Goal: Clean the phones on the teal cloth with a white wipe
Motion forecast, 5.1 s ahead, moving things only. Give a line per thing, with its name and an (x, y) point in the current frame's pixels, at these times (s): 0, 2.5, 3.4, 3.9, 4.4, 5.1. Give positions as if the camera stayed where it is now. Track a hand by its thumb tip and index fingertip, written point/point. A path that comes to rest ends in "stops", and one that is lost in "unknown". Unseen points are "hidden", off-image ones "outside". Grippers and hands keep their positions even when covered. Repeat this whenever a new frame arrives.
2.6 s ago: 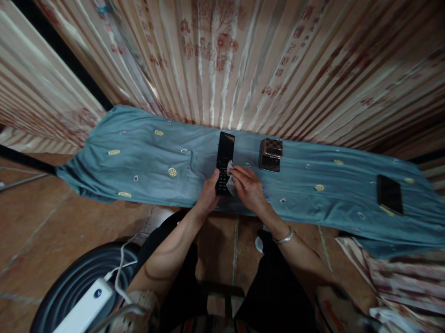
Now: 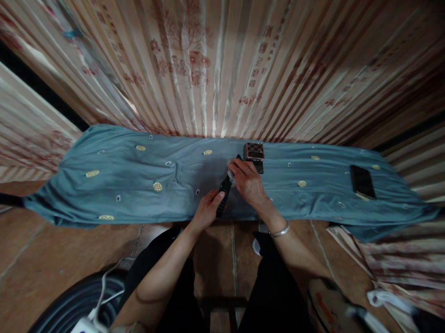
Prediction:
black flip phone: (226, 185) (207, 168) (196, 172) (203, 168) (213, 169) (230, 185)
white wipe: (231, 174) (216, 186) (209, 191) (204, 193) (211, 193) (234, 172)
left hand: (226, 192)/(225, 199) (200, 173)/(210, 175) (192, 171)/(203, 172) (202, 175)/(208, 176) (206, 174)/(212, 181) (222, 182)/(234, 189)
right hand: (233, 172)/(224, 164) (215, 180)/(212, 181) (213, 191)/(206, 186) (209, 194)/(199, 186) (214, 189)/(204, 183) (240, 164)/(232, 157)

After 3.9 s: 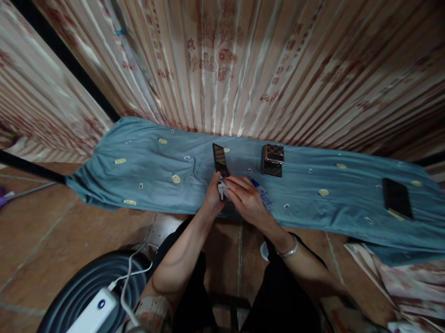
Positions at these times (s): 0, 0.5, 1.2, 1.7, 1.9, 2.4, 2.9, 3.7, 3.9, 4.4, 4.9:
black flip phone: (221, 165) (232, 166) (247, 184) (247, 185) (241, 181) (244, 180) (246, 184) (230, 168) (227, 169) (239, 179) (244, 185)
white wipe: (222, 189) (227, 190) (253, 171) (256, 166) (242, 170) (253, 162) (255, 165) (219, 195) (224, 189) (235, 175) (257, 162)
left hand: (220, 171)/(225, 173) (224, 171)/(230, 179) (241, 180)/(251, 189) (239, 181)/(250, 189) (234, 177)/(244, 184) (234, 177)/(246, 185) (238, 179)/(250, 190) (217, 170)/(232, 176) (214, 168)/(231, 175) (233, 180)/(239, 184) (239, 183)/(245, 186)
right hand: (226, 190)/(218, 182) (232, 186)/(222, 179) (261, 164)/(252, 156) (261, 164)/(257, 152) (245, 173)/(242, 159) (258, 166)/(251, 156) (260, 166)/(253, 154) (225, 198)/(214, 188) (222, 202)/(211, 191) (240, 180)/(232, 169) (262, 166)/(255, 154)

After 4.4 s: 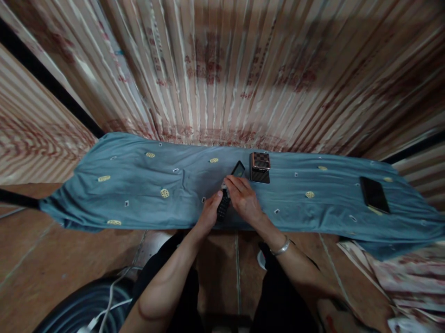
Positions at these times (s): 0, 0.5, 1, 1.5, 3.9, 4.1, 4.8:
black flip phone: (228, 190) (233, 195) (231, 191) (228, 187) (220, 193) (222, 201) (220, 198)
white wipe: (224, 186) (244, 172) (246, 174) (250, 175) hidden (226, 190) (234, 187)
left hand: (223, 191)/(228, 194) (228, 193)/(235, 196) (223, 189)/(235, 195) (218, 189)/(228, 190) (209, 185)/(222, 185) (218, 187)/(227, 191) (221, 190)/(226, 191)
right hand: (229, 190)/(220, 180) (250, 175)/(242, 163) (248, 172)/(243, 166) (250, 172)/(247, 168) (220, 210)/(207, 212) (231, 192)/(219, 187) (234, 185)/(227, 183)

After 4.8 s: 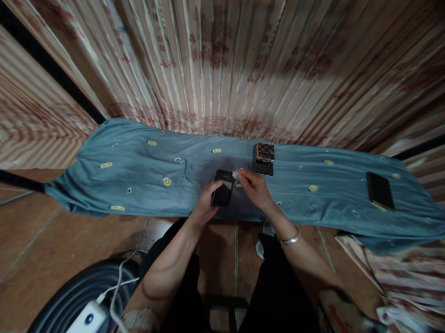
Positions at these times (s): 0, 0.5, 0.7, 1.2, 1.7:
black flip phone: (222, 188) (214, 184) (209, 182) (209, 183) (220, 190)
white wipe: (236, 178) (223, 189) (220, 197) (218, 192) (222, 182)
left hand: (223, 180)/(228, 181) (212, 174)/(219, 175) (206, 171)/(214, 172) (201, 174)/(210, 173) (217, 179)/(221, 182)
right hand: (237, 175)/(230, 173) (222, 188)/(215, 186) (218, 194)/(212, 196) (225, 195)/(212, 187) (227, 187)/(217, 177)

